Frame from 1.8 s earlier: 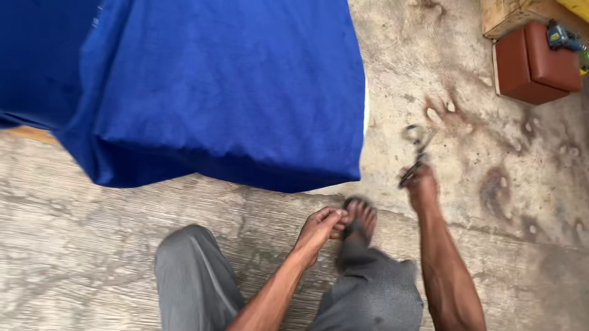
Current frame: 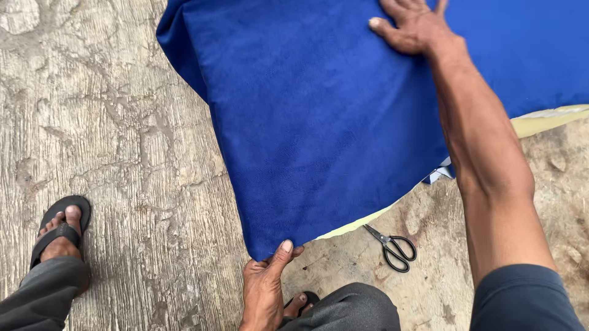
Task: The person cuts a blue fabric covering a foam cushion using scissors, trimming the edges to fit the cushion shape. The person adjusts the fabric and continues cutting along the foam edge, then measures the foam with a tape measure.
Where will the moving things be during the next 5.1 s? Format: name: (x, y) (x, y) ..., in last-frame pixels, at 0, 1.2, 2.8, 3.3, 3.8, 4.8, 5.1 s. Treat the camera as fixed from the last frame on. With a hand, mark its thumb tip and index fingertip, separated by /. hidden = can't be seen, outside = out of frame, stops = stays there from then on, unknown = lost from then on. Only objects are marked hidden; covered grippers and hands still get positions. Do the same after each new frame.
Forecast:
large blue upholstery fabric: (331, 115) (323, 79) (354, 70) (368, 72) (387, 75) (370, 86) (369, 86)
left hand: (287, 244)/(294, 248) (356, 220)/(369, 184) unknown

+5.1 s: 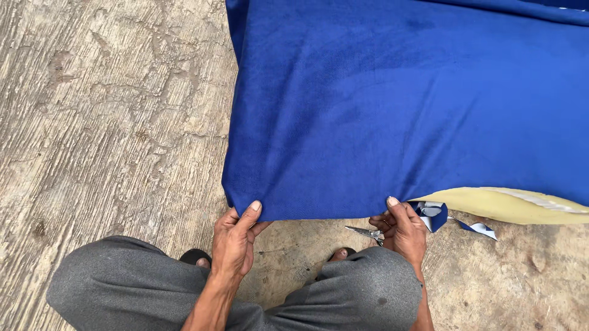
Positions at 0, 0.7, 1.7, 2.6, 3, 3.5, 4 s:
large blue upholstery fabric: (387, 115) (384, 125) (372, 118) (430, 111) (441, 111) (489, 122) (508, 116)
left hand: (256, 204)/(263, 201) (208, 203)/(199, 217) (424, 183)/(435, 160) (445, 210)/(469, 197) (508, 185)/(529, 166) (515, 218)/(545, 196) (492, 224)/(521, 204)
right hand: (393, 199)/(391, 208) (456, 204)/(439, 210) (436, 197)/(431, 205) (557, 208)/(547, 217) (565, 215)/(556, 220) outside outside

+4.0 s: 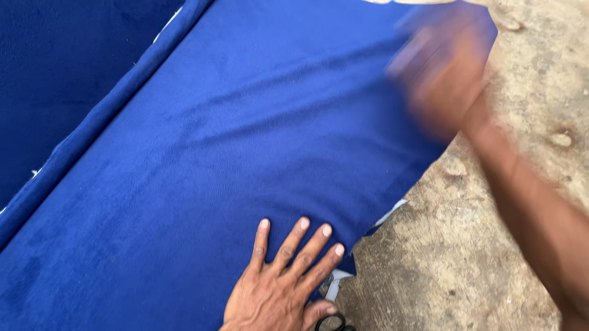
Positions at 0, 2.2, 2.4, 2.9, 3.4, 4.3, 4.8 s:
black-handled scissors: (333, 323) (333, 323) (333, 323) (333, 323) (333, 323) (333, 323) outside
large blue upholstery fabric: (239, 165) (250, 173) (251, 170) (242, 175) (232, 180) (190, 226) (167, 266)
right hand: (414, 71)/(416, 48) outside outside unknown

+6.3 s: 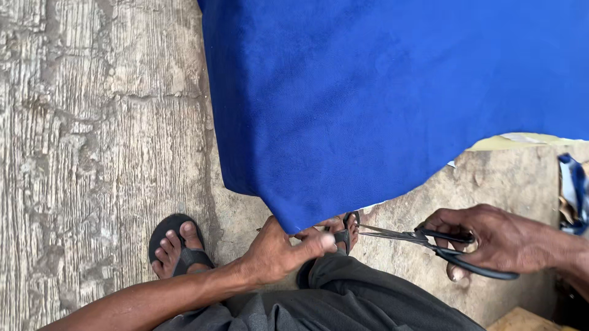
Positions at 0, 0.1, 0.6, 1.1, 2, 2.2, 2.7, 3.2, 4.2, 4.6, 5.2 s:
black-handled scissors: (433, 244) (427, 231) (403, 220) (396, 225) (373, 228) (369, 229) (374, 230) (361, 228) (328, 236) (336, 241) (338, 220)
large blue upholstery fabric: (377, 92) (367, 95) (360, 102) (361, 92) (369, 74) (372, 76) (371, 75) (373, 67) (369, 59) (357, 50) (350, 49)
left hand: (322, 236)/(329, 230) (320, 222)/(326, 220) (314, 226)/(314, 213) (323, 225)/(327, 223) (331, 221)/(342, 227) (329, 222)/(338, 228) (306, 221)/(315, 229) (310, 223)/(310, 243) (309, 236)/(306, 259) (304, 242)/(297, 262) (296, 258)/(292, 272)
right hand: (441, 269)/(423, 236) (437, 249)/(419, 224) (409, 240)/(389, 217) (408, 245)/(392, 224) (386, 251)/(372, 227) (382, 251)/(370, 228) (386, 254)/(376, 229) (381, 254)/(371, 233) (336, 258)/(344, 253) (340, 256)/(346, 268) (327, 238)/(339, 246)

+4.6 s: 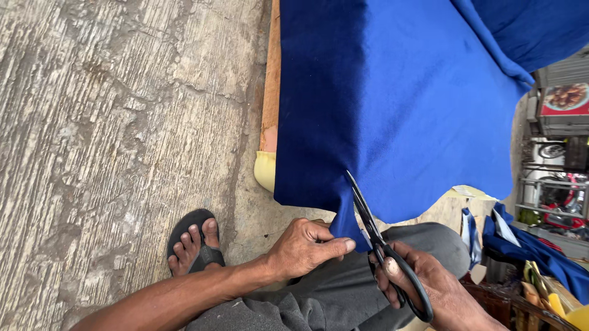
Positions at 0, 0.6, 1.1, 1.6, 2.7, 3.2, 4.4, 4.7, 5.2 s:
black-handled scissors: (382, 246) (383, 231) (375, 211) (366, 184) (326, 122) (310, 98) (323, 95) (309, 97) (295, 100)
large blue upholstery fabric: (400, 110) (394, 106) (385, 93) (371, 87) (350, 59) (349, 42) (355, 14) (348, 10) (334, 6)
triangular blue fabric offcut: hidden hidden hidden hidden hidden hidden (184, 89) (201, 97) (174, 81)
left hand: (350, 246)/(337, 263) (351, 257)/(335, 271) (343, 268)/(319, 279) (331, 275)/(314, 285) (305, 290)/(300, 298) (292, 295)/(267, 305) (282, 92)/(266, 61) (271, 84)/(269, 71) (245, 70)/(246, 67)
right hand: (387, 258)/(375, 271) (383, 242)/(375, 252) (374, 211)/(372, 237) (362, 179)/(365, 215) (317, 104)/(329, 145) (295, 85)/(320, 123) (321, 94)/(334, 129) (306, 92)/(320, 128) (291, 94)/(300, 130)

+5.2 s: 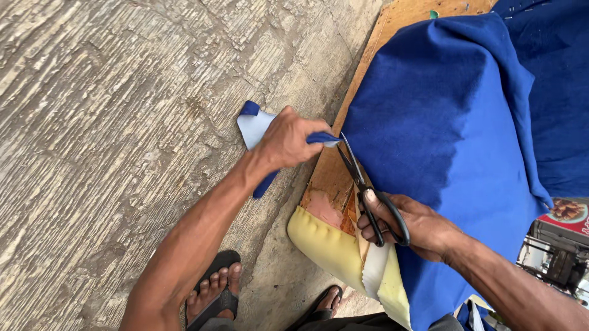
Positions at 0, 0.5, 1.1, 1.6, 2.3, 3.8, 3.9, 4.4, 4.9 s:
black-handled scissors: (368, 193) (365, 167) (338, 146) (496, 276) outside outside outside (308, 316) (297, 311)
large blue upholstery fabric: (446, 147) (448, 139) (451, 141) (451, 141) (467, 237) (488, 229) (487, 231) (488, 250) (479, 235)
triangular blue fabric offcut: (262, 136) (251, 133) (249, 134) (267, 153) (267, 153) (267, 153) (267, 153) hidden hidden
left hand: (327, 144)/(326, 140) (322, 143)/(326, 137) (311, 155)/(314, 150) (326, 226)/(335, 179) (361, 328)/(396, 314) (386, 317)/(391, 322) (426, 268)/(437, 269) (386, 292)/(398, 300) (360, 273)/(383, 281)
right hand: (370, 191)/(360, 218) (361, 165)/(366, 194) (327, 143)/(338, 165) (470, 293)/(489, 263) outside outside outside (312, 314)/(300, 307) (301, 305)/(286, 299)

